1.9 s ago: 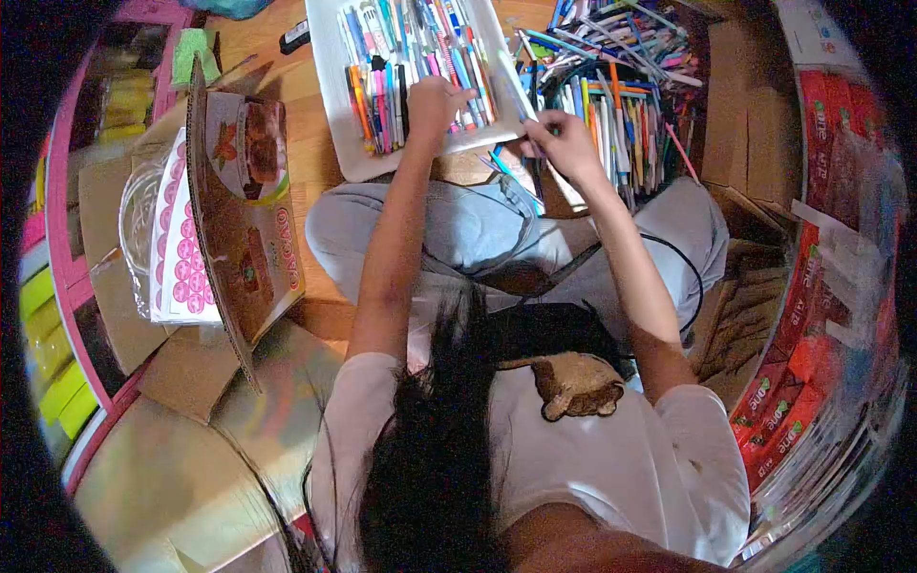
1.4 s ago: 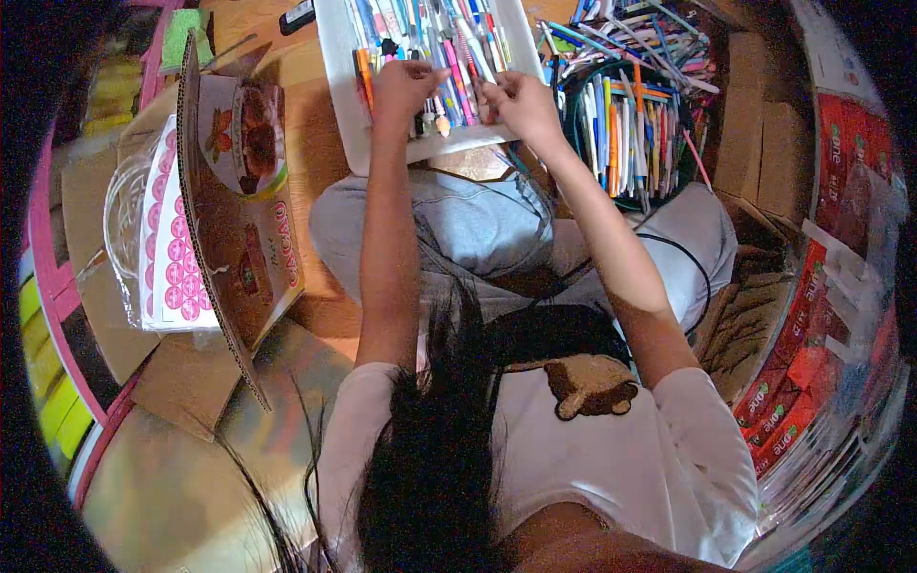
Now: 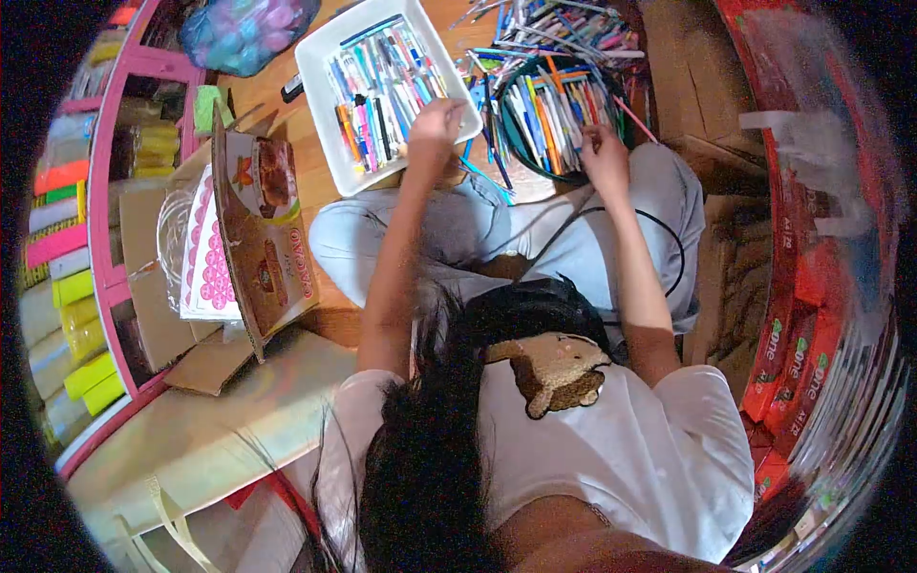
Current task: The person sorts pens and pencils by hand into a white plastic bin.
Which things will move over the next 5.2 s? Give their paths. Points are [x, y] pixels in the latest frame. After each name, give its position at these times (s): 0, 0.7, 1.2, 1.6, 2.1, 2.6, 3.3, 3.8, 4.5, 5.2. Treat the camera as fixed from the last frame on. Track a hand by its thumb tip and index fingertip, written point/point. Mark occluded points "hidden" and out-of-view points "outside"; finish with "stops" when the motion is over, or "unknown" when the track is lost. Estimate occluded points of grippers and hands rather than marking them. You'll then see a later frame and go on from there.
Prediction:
light blue pen: hidden hidden [544, 111] [550, 119] [507, 112] [327, 80] [323, 73] [318, 75] hidden hidden
blue and white pen: hidden hidden [552, 143] [563, 153] [551, 135] [441, 83] [382, 88] [363, 85] [326, 85] [346, 73]
blue patterned pen: hidden hidden hidden [562, 108] [567, 104] [441, 48] [382, 62] [363, 63] [324, 66] [331, 56]
pale yellow pen: hidden hidden hidden hidden [575, 116] [455, 53] [390, 62] [368, 57] [351, 54] [337, 52]
left hand: [461, 111]/[459, 103] [556, 134]/[535, 145] [563, 145]/[552, 159] [568, 156]/[565, 146] [529, 149]/[531, 154] [328, 89]/[329, 98] [330, 86]/[329, 87] [331, 87]/[332, 89] [302, 87]/[300, 87] [327, 85]/[325, 86]
right hand: [587, 135]/[589, 131] [574, 143]/[600, 135] [565, 124]/[559, 127] [557, 126]/[544, 131] [555, 125]/[551, 133] [437, 68]/[440, 74] [376, 76]/[381, 80] [356, 72]/[359, 73] [319, 79]/[327, 81] [332, 64]/[341, 72]

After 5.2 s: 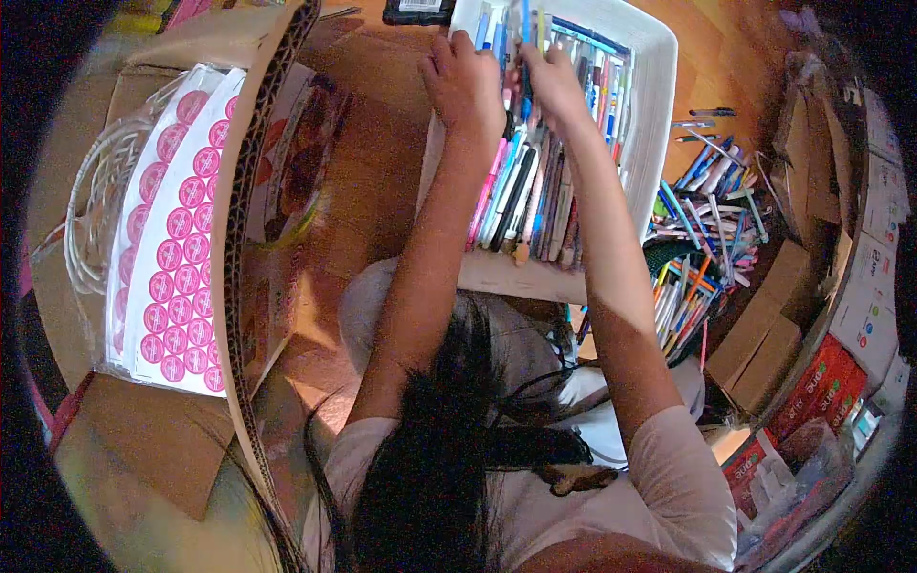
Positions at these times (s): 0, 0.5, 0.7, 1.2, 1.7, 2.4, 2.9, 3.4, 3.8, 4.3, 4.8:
blue and white pen: [524, 72] [524, 62] [531, 61] [529, 64] [551, 65] [524, 38] [526, 71] [509, 52] hidden hidden hidden
blue patterned pen: [526, 29] [507, 62] [522, 64] [511, 56] [501, 45] hidden hidden hidden hidden hidden hidden
pale yellow pen: [540, 32] [537, 36] [555, 36] [557, 47] [582, 50] [533, 29] [549, 39] [530, 34] [537, 33] [537, 46] [543, 46]
left hand: [486, 64]/[479, 61] [504, 54]/[499, 52] [521, 66]/[510, 46] [512, 83]/[493, 61] [491, 75]/[486, 72] [492, 77]/[488, 77] [491, 76]/[487, 75] [498, 76]/[493, 72] [500, 81]/[492, 72] [504, 78]/[497, 73] [510, 78]/[499, 73]
right hand: [521, 43]/[515, 59] [506, 49]/[505, 53] [520, 46]/[518, 46] [523, 63]/[524, 62] [548, 54]/[552, 63] [501, 45]/[526, 60] [527, 49]/[534, 58] [512, 48]/[535, 52] [515, 40]/[540, 60] [514, 52]/[538, 64] [521, 47]/[538, 57]

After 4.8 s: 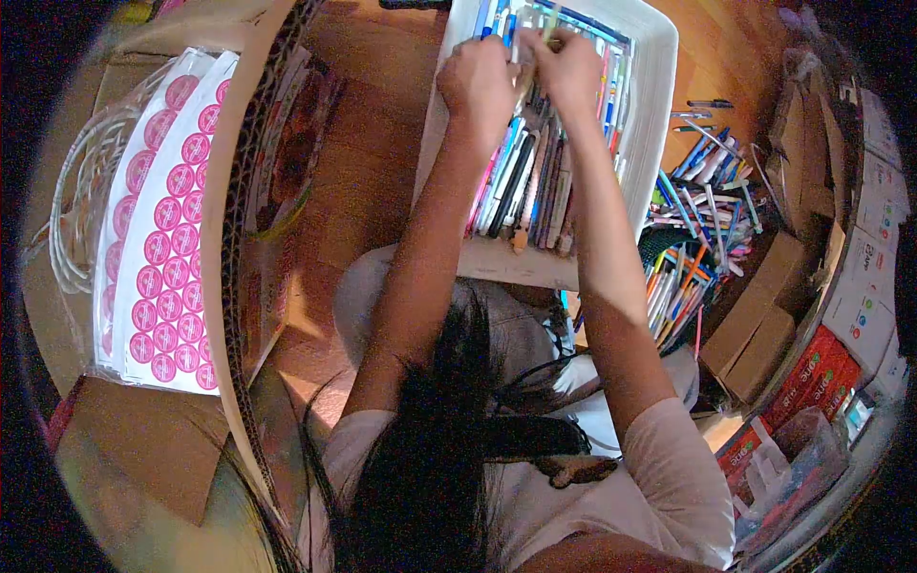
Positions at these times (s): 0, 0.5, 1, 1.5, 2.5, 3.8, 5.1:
pale yellow pen: [546, 32] [544, 59] [544, 66] hidden hidden hidden hidden
orange pen: hidden hidden hidden [695, 272] [696, 280] [623, 128] [546, 62]
white and gray pen: hidden hidden hidden hidden [680, 308] [616, 149] [567, 45]
left hand: [511, 63]/[499, 57] [519, 71]/[508, 63] [523, 71]/[507, 66] [515, 66]/[504, 60] [539, 51]/[525, 41] [542, 80]/[530, 68] [545, 67]/[535, 58]
right hand: [523, 32]/[539, 43] [541, 44]/[560, 42] [553, 59]/[565, 54] [673, 305]/[679, 304] [661, 303]/[658, 299] [615, 112]/[604, 113] [549, 45]/[563, 55]

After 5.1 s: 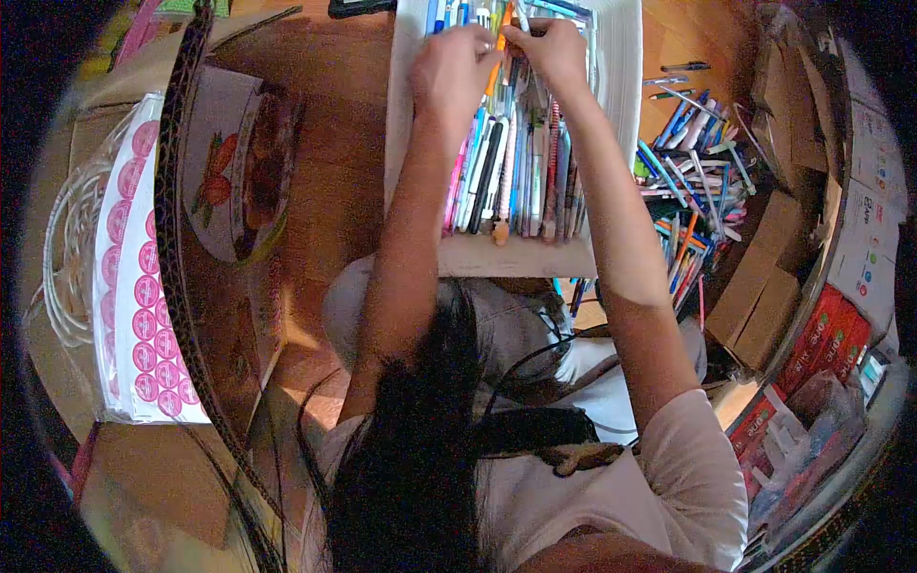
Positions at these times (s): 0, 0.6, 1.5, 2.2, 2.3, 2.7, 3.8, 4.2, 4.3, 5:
left hand: [502, 52]/[490, 44] [511, 64]/[499, 49] [529, 78]/[524, 54] [493, 49]/[490, 36] [491, 48]/[490, 36] [514, 60]/[511, 38] [519, 73]/[515, 41] [519, 71]/[511, 40] [520, 66]/[514, 41] [513, 60]/[513, 49]
right hand: [504, 29]/[521, 37] [513, 37]/[532, 34] [654, 173]/[663, 161] [511, 37]/[534, 26] [511, 35]/[530, 27] [559, 41]/[570, 41] outside outside [597, 19]/[596, 8] [670, 137]/[677, 133]

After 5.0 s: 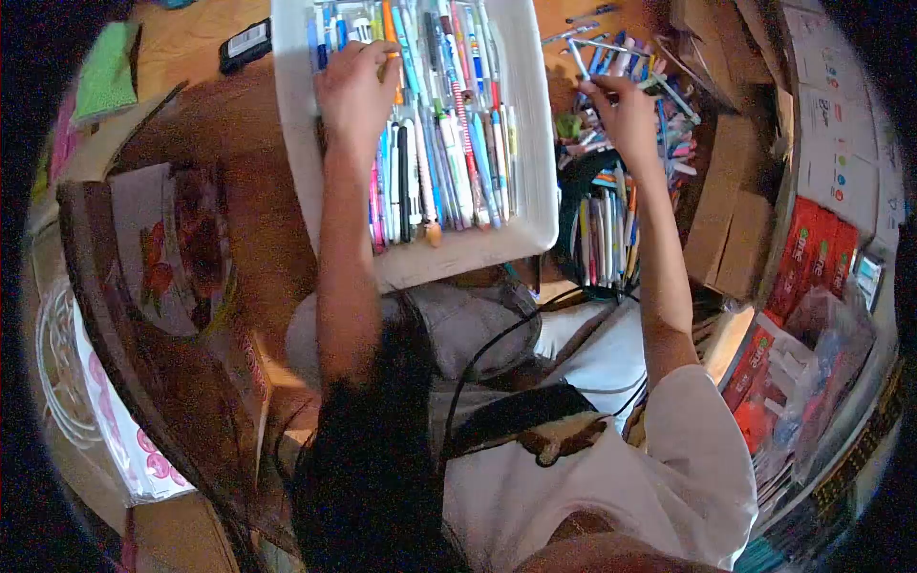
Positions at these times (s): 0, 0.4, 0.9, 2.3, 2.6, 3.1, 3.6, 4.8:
slim translucent pen: hidden hidden hidden hidden hidden hidden [574, 33] [577, 89]
clear pen with black cap: [591, 12] [591, 12] [591, 12] [591, 12] [591, 12] [591, 12] [591, 12] [569, 121]
left hand: [397, 61]/[396, 50] [377, 56]/[376, 49] [381, 57]/[384, 46] [394, 73]/[387, 56] [394, 74]/[385, 56] [403, 61]/[388, 42] [393, 52]/[393, 41] [523, 139]/[511, 124]
right hand: [584, 87]/[592, 81] [411, 46]/[438, 34] [398, 59]/[413, 47] [339, 1]/outside outside outside [595, 53]/[593, 24] [569, 90]/[563, 98]

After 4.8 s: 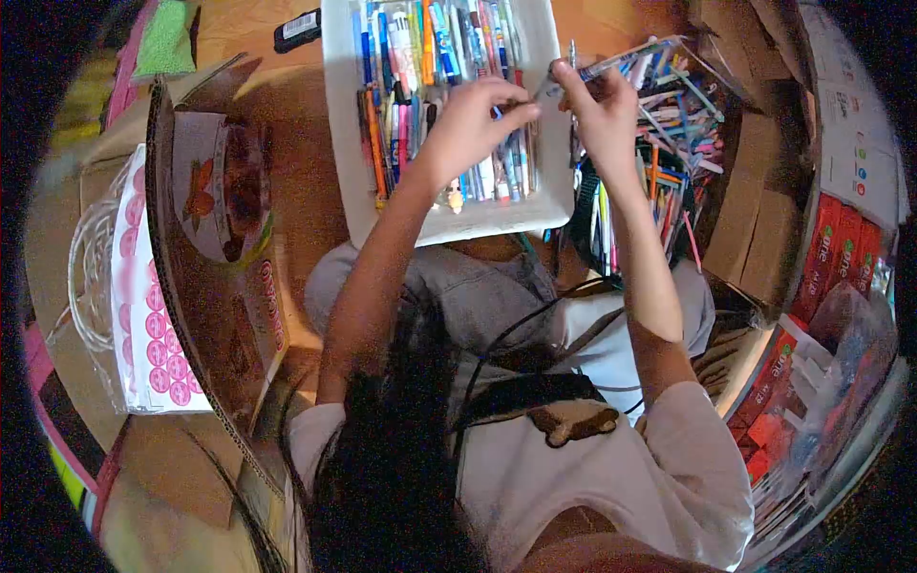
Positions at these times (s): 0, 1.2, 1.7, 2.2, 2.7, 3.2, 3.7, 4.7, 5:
slim translucent pen: [587, 72] [465, 38] hidden hidden hidden hidden hidden hidden hidden
clear pen with black cap: [573, 93] [476, 13] [489, 35] [473, 48] hidden hidden hidden hidden hidden
black pen: hidden [638, 93] [638, 93] [638, 93] [638, 93] [626, 89] [567, 20] [478, 17] [500, 21]
left hand: [530, 107]/[523, 98] [444, 45]/[427, 39] [460, 59]/[449, 41] [459, 54]/[453, 37] [468, 58]/[465, 39] [467, 58]/[464, 39] [463, 58]/[460, 39] [477, 62]/[473, 33] [476, 64]/[470, 35]
right hand: [565, 60]/[565, 72] [451, 10]/[472, 13] [477, 40]/[496, 35] [469, 51]/[479, 47] [645, 117]/[652, 103] [623, 107]/[611, 90] outside [471, 3]/[481, 1] [489, 2]/[500, 1]

